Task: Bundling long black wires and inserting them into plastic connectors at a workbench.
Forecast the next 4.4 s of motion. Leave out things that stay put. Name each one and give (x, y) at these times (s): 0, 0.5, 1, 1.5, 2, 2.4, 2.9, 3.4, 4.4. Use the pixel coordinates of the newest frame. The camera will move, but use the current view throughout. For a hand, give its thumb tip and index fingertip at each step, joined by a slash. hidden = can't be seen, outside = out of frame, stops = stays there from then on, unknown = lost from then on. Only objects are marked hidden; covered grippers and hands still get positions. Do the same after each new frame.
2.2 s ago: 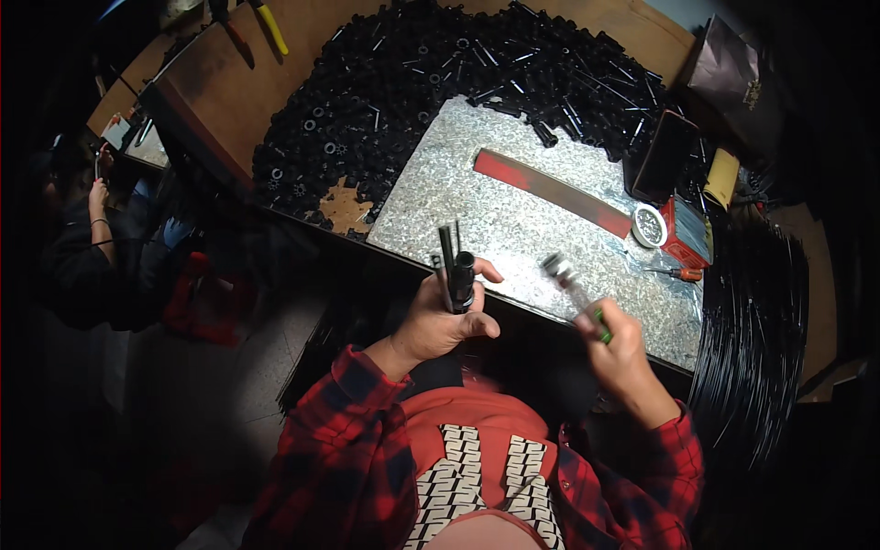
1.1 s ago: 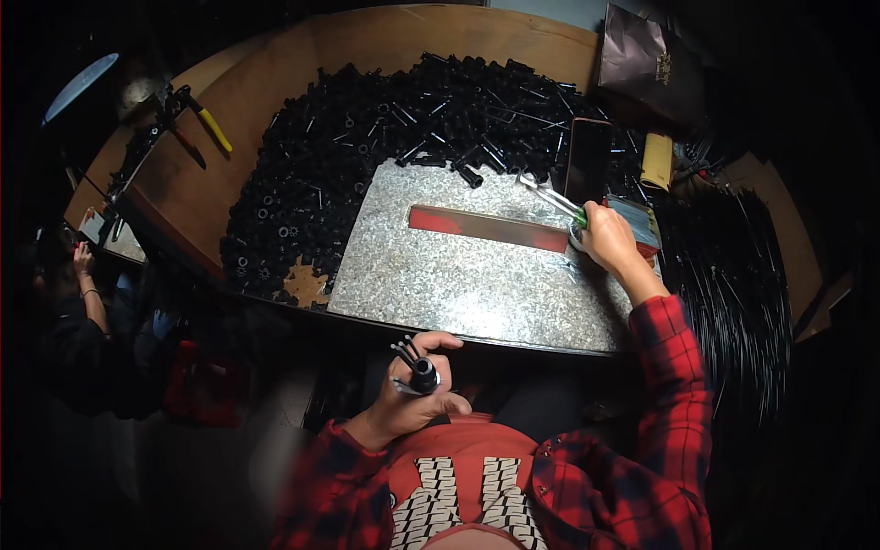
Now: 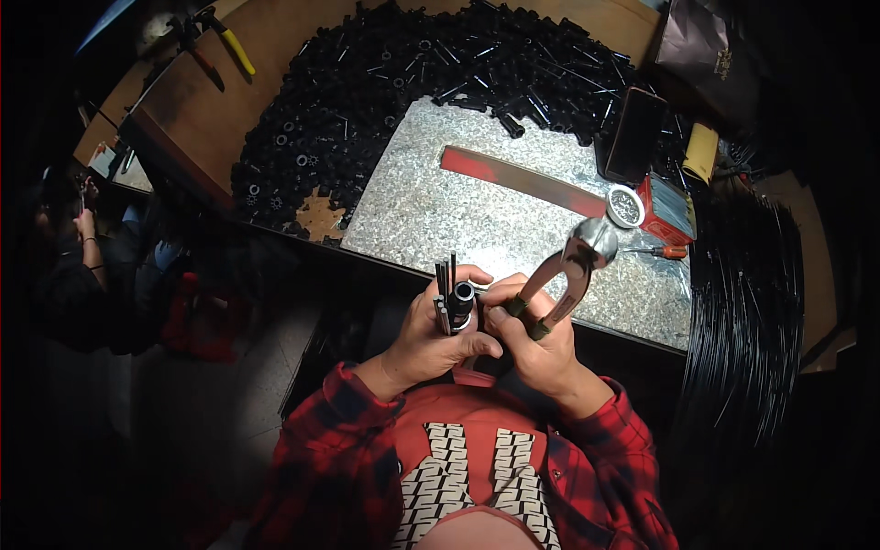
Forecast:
green-handled metal pincers: (564, 275) (546, 283) (531, 298) (509, 323) (463, 346) (466, 289) (488, 322) (486, 318) (498, 314)
bundle of long black wire ribs with connector: (455, 301) (454, 301) (446, 301) (430, 305) (425, 302) (387, 290) (408, 285) (428, 283) (414, 286)
left hand: (499, 352)/(486, 282) (497, 349)/(484, 280) (489, 352)/(478, 280) (482, 364)/(474, 281) (468, 352)/(475, 293) (423, 348)/(441, 296) (460, 340)/(463, 295) (480, 331)/(466, 283) (476, 329)/(462, 293)
right hand: (497, 314)/(489, 301) (480, 324)/(479, 317) (475, 325)/(473, 318) (460, 334)/(470, 318) (456, 335)/(464, 320) (497, 338)/(499, 295) (543, 331)/(513, 289) (536, 336)/(517, 281) (547, 318)/(512, 273)

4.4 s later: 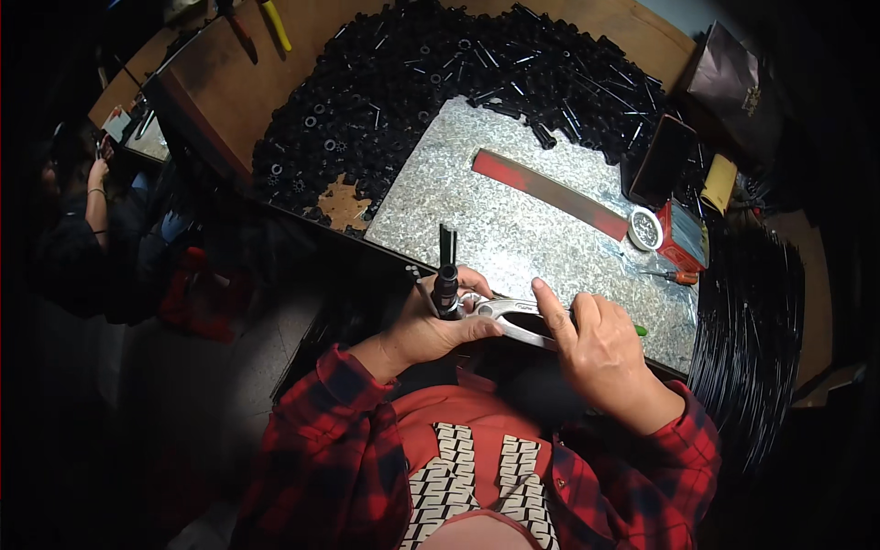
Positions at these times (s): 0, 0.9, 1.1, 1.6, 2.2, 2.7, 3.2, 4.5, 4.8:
green-handled metal pincers: (536, 323) (554, 341) (548, 344) (557, 304) (612, 293) stops
bundle of long black wire ribs with connector: (443, 286) (433, 305) (432, 304) (369, 251) (447, 301) (645, 326) (510, 308) (562, 267) (562, 267)
left hand: (500, 335)/(488, 298) (486, 355)/(485, 309) (486, 341)/(479, 314) (375, 276)/(428, 242) (298, 220)/(378, 214) (512, 350)/(525, 351) (550, 231)/(543, 188) (316, 169)/(319, 161) (324, 169)/(326, 163)
right hand: (568, 330)/(542, 284) (566, 357)/(540, 311) (555, 363)/(535, 313) (543, 343)/(553, 287) (515, 402)/(524, 339) (569, 337)/(580, 333) (477, 359)/(489, 354) (574, 237)/(568, 235) (571, 242)/(571, 238)

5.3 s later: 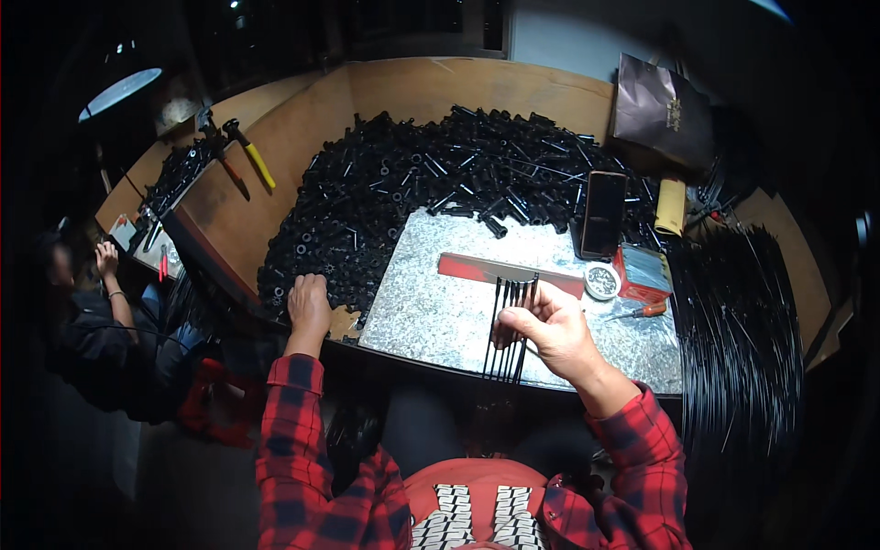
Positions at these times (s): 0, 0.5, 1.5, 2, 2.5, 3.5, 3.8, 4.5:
bundle of long black wire ribs with connector: (509, 337) (506, 344) (498, 345) (495, 344) (493, 353) (496, 352) (489, 354) (454, 345)
round black plastic connector cap: hidden hidden (484, 280) (482, 287) (487, 300) (487, 288) (484, 300) (453, 333)
left hand: (320, 290)/(322, 285) (394, 257)/(397, 243) (480, 294)/(487, 269) (472, 291)/(485, 272) (471, 311)/(486, 290) (491, 310)/(487, 274) (491, 322)/(489, 288) (472, 333)/(461, 318)
right hand: (506, 312)/(509, 311) (500, 316)/(514, 322) (490, 317)/(489, 313) (487, 318)/(482, 323) (486, 335)/(478, 334) (492, 338)/(494, 336) (486, 332)/(492, 343) (457, 354)/(475, 345)

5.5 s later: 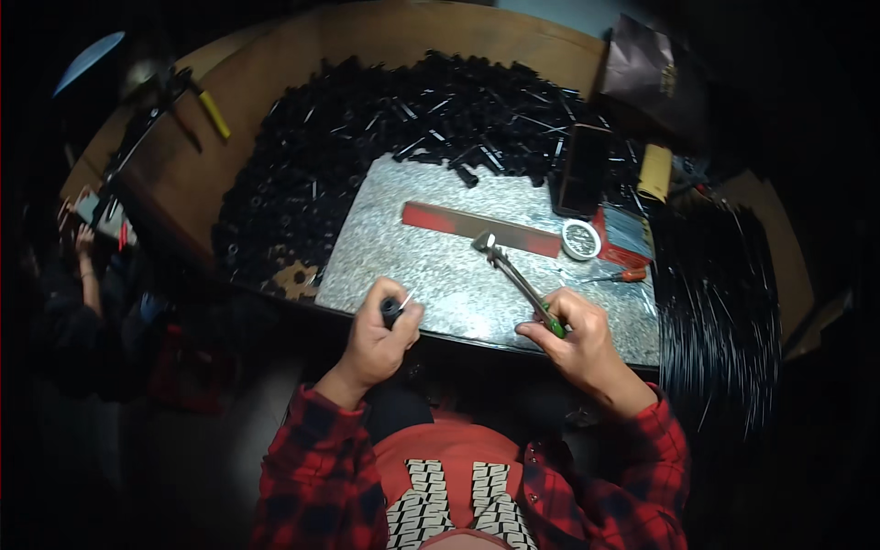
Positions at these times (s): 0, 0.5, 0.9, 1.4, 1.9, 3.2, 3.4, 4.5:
green-handled metal pincers: (523, 287) (470, 300) (468, 328) (466, 389) (453, 380) (448, 361) stops
bundle of long black wire ribs with connector: (393, 318) (406, 328) (404, 332) (408, 358) (403, 353) (415, 356) stops
round black plastic connector cap: (390, 308) (401, 321) (398, 326) (402, 352) (398, 348) (408, 348) stops
left hand: (414, 307)/(400, 302) (450, 339)/(416, 292) (448, 345)/(423, 316) (442, 401)/(434, 358) (433, 401)/(430, 354) (452, 400)/(437, 331) (453, 399)/(435, 333) (455, 391)/(437, 333)
right hand: (525, 329)/(551, 320) (518, 308)/(530, 282) (526, 342)/(536, 337) (501, 435)/(497, 398) (502, 424)/(510, 390) (526, 397)/(494, 350) (530, 397)/(496, 352) (526, 393)/(495, 359)

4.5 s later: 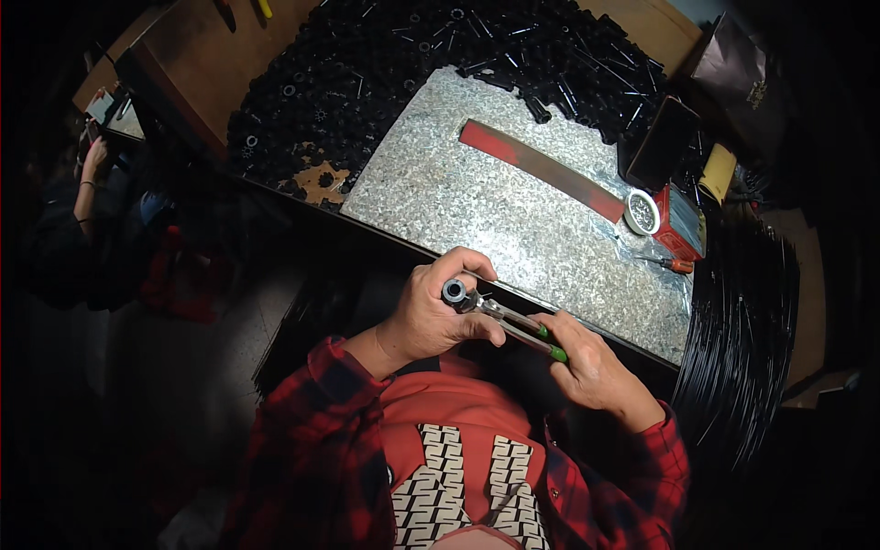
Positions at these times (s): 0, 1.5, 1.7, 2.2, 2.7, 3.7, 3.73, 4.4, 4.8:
green-handled metal pincers: (520, 327) (606, 187) (608, 182) (611, 182) (481, 295) (520, 278) (524, 276) (529, 265) (509, 271)
bundle of long black wire ribs with connector: (458, 300) (440, 315) (442, 309) (454, 299) stops
round black plastic connector cap: (454, 290) (439, 307) (441, 302) (453, 293) stops
left hand: (504, 351)/(487, 274) (486, 361)/(470, 272) (487, 354)/(470, 270) (501, 334)/(482, 261) stops
right hand: (560, 363)/(537, 317) (638, 211)/(638, 214) (629, 210)/(634, 207) (604, 223)/(606, 220) (475, 318)/(493, 295) (488, 301)/(496, 288) stops

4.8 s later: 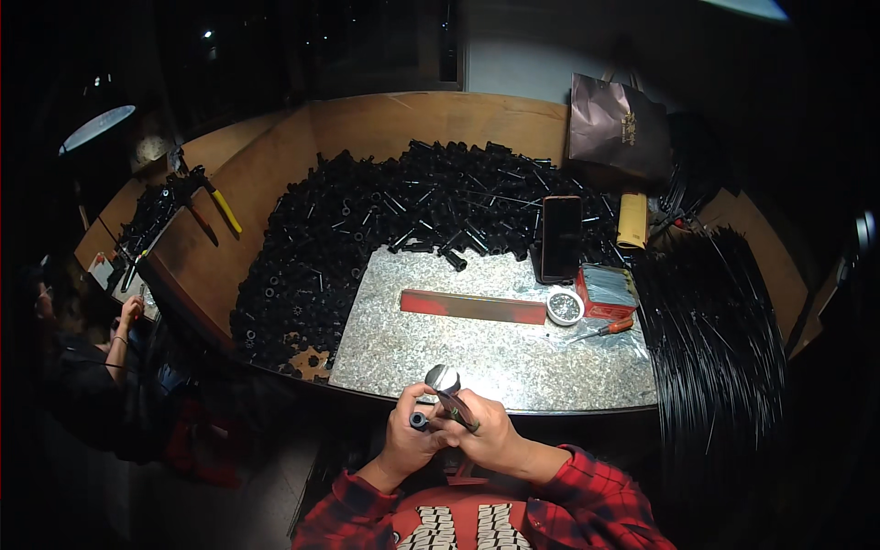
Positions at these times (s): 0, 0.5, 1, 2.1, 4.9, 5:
green-handled metal pincers: (451, 396) (458, 397) (476, 411) (498, 420) (499, 365) (499, 365)
bundle of long black wire ribs with connector: (421, 426) (422, 424) (417, 431) (392, 420) hidden hidden
round black plastic connector cap: (418, 421) (419, 419) (414, 426) (386, 416) hidden hidden
left hand: (462, 440)/(435, 391) (463, 438)/(434, 387) (456, 442)/(430, 395) (431, 437)/(410, 393) (329, 432)/(310, 414) (340, 423)/(322, 410)
right hand: (440, 422)/(444, 409) (440, 421)/(442, 408) (431, 427)/(435, 416) (500, 429)/(466, 402) (740, 320)/(750, 309) (744, 316)/(748, 312)

